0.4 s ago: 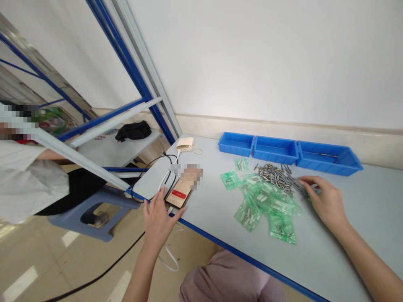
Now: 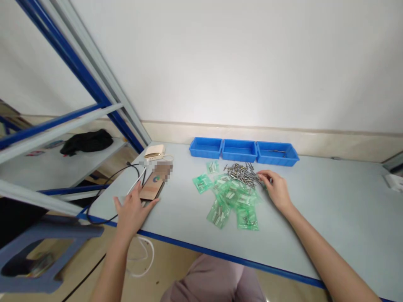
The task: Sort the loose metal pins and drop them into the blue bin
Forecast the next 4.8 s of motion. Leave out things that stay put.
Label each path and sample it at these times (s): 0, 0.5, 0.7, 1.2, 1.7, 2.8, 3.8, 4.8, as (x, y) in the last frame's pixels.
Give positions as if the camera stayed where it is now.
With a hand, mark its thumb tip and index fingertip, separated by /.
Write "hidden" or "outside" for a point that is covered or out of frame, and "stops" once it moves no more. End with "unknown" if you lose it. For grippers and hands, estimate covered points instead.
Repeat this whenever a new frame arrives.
left hand: (158, 196)/(141, 181) (254, 178)/(253, 177) (254, 178)/(253, 177) (253, 177)/(250, 177) (253, 176)/(252, 177) (246, 168)/(245, 177) (246, 170)/(244, 179) (246, 170)/(245, 172)
right hand: (260, 175)/(257, 175) (258, 174)/(255, 174) (259, 174)/(256, 173) (257, 177)/(255, 179) (256, 177)/(253, 178) (265, 164)/(261, 166) (256, 170)/(255, 173) (252, 172)/(250, 172)

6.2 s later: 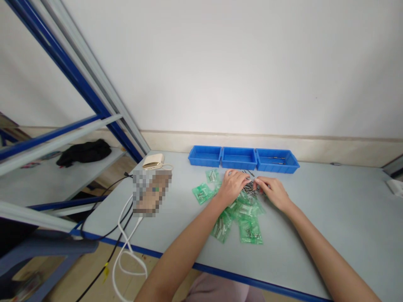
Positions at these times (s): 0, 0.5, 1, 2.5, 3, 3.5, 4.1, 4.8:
small metal pins: (255, 180) (252, 181) (253, 179) (278, 159) stops
left hand: (249, 180)/(249, 181) (249, 180)/(248, 183) (250, 180)/(247, 183) (249, 179)/(244, 187) (251, 181)/(247, 184) (254, 187)/(252, 184) (251, 182)/(249, 182) (251, 181)/(249, 182)
right hand: (254, 179)/(255, 190) (254, 180)/(252, 184) (255, 180)/(252, 180) (287, 165)/(290, 165) (276, 184)/(274, 186) (256, 180)/(253, 181) stops

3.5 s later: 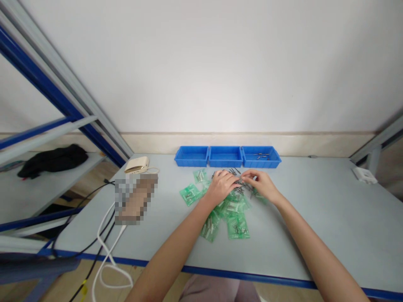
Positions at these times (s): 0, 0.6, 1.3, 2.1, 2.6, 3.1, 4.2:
left hand: (241, 185)/(238, 181) (238, 180)/(236, 180) (237, 179)/(236, 180) (238, 179)/(235, 180) (238, 179)/(235, 180) (238, 180)/(236, 180) (190, 179)/(190, 179)
right hand: (242, 178)/(240, 179) (241, 179)/(240, 180) (241, 180)/(239, 180) (241, 181)/(240, 181) (241, 181)/(239, 181) (241, 181)/(239, 181) (246, 171)/(249, 179)

